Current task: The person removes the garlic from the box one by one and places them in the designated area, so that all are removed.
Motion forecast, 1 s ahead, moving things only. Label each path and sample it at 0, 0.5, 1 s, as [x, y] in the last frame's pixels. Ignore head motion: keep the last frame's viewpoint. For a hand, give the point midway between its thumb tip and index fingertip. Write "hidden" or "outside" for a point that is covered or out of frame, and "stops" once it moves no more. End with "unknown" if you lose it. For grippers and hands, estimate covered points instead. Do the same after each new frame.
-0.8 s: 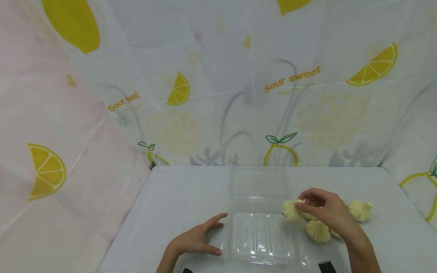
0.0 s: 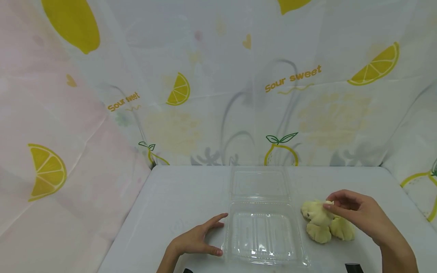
pale garlic bulb: [319, 214] [339, 216] [356, 219]
right hand: [324, 204] [345, 208] [363, 209]

